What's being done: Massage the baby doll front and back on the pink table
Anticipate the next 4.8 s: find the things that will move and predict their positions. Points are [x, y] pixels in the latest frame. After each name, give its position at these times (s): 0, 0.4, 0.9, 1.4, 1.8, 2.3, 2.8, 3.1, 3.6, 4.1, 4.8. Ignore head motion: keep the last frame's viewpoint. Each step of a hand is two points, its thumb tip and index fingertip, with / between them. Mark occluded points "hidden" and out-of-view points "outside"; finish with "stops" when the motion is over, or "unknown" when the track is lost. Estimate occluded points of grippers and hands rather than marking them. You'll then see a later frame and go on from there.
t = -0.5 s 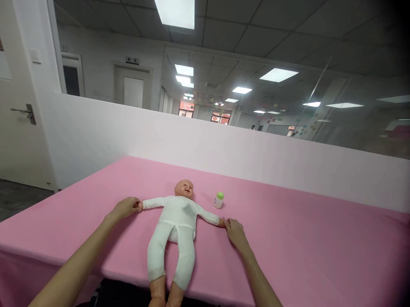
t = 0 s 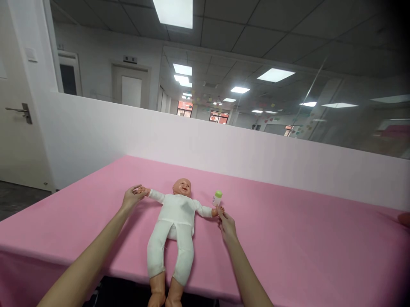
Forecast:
left hand: [148, 191]/[144, 188] [164, 190]/[162, 186] [175, 205]/[176, 206] [141, 196]/[137, 197] [166, 192]/[163, 190] [169, 198]/[167, 196] [143, 193]/[139, 194] [165, 193]/[163, 192] [164, 195]/[161, 194] [148, 188]/[144, 191] [168, 198]/[166, 199]
right hand: [217, 207]/[218, 214] [202, 193]/[202, 190] [186, 212]/[182, 210] [223, 206]/[224, 215] [202, 197]/[202, 194] [200, 203]/[200, 201] [223, 205]/[224, 213] [202, 200]/[203, 200] [205, 202]/[206, 203] [221, 203]/[223, 210] [200, 204]/[201, 204]

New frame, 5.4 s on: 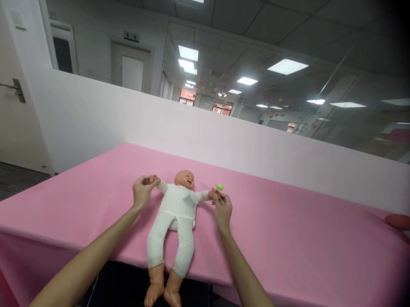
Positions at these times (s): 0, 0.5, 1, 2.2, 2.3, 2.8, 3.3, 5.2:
left hand: [158, 181]/[155, 181] [166, 189]/[164, 189] unknown
right hand: [213, 193]/[215, 196] [202, 199]/[202, 198] [223, 200]/[223, 208] [223, 197]/[224, 203] [216, 195]/[217, 198] [197, 201]/[197, 200] [221, 203]/[225, 211] [193, 183]/[196, 173]

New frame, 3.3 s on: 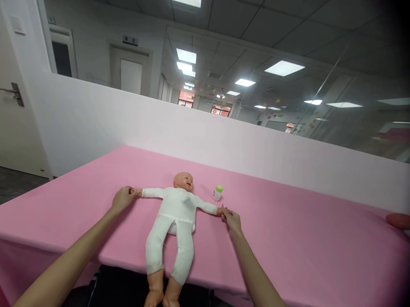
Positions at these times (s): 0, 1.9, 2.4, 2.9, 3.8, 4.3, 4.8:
left hand: [139, 190]/[134, 194] [188, 177]/[207, 184] [176, 180]/[192, 178] unknown
right hand: [220, 205]/[224, 212] [191, 185]/[195, 174] [180, 189]/[187, 177] [186, 192]/[191, 184] [183, 196]/[188, 187] [203, 206]/[209, 201] [181, 199]/[184, 191]

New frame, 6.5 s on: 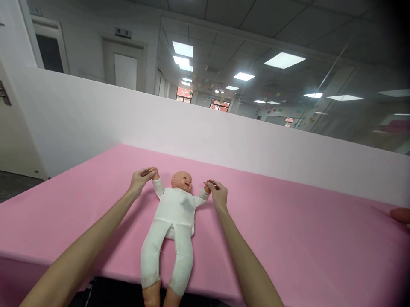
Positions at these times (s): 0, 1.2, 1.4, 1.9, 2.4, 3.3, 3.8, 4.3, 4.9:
left hand: [156, 171]/[154, 169] [152, 193]/[155, 189] [147, 216]/[151, 213] [166, 177]/[165, 174] unknown
right hand: [208, 182]/[208, 181] [203, 194]/[202, 193] [202, 219]/[199, 218] [204, 183]/[202, 183] [194, 182]/[197, 189] [201, 230]/[196, 228] [199, 177]/[198, 184] [197, 180]/[199, 188] [200, 235]/[196, 232]

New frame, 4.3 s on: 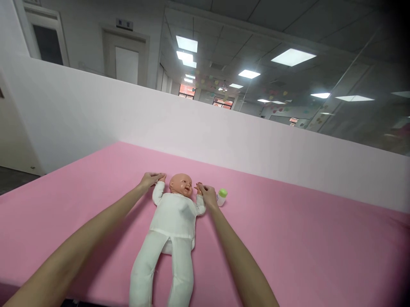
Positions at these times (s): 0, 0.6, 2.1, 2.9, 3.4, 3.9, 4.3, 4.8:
left hand: [167, 176]/[163, 179] [142, 239]/[147, 233] [140, 238]/[147, 231] [169, 180]/[162, 184] [152, 195]/[154, 190] [150, 212]/[154, 207] [169, 176]/[163, 181] [158, 179]/[159, 178]
right hand: [198, 184]/[200, 192] [200, 252]/[196, 247] [200, 254]/[195, 247] unknown

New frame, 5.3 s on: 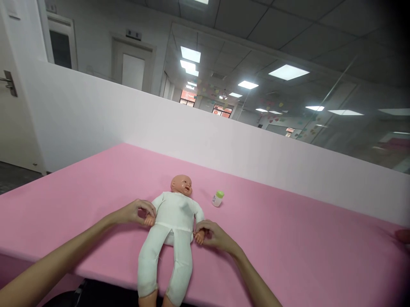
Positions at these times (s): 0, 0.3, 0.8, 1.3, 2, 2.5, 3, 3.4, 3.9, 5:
left hand: [151, 224]/[154, 220] [143, 187]/[143, 182] [133, 193]/[129, 195] [200, 189]/[203, 188] [203, 183]/[215, 191] [193, 191]/[206, 188] [173, 193]/[187, 183] [162, 196]/[181, 187] [184, 223]/[186, 206] [186, 222]/[181, 205]
right hand: [201, 242]/[196, 234] [216, 207]/[215, 206] [220, 213]/[225, 223] [227, 199]/[228, 195] [216, 197]/[214, 191] [182, 198]/[187, 179] [162, 207]/[176, 181] [154, 230]/[176, 198] [171, 224]/[171, 203] [173, 220]/[173, 203]

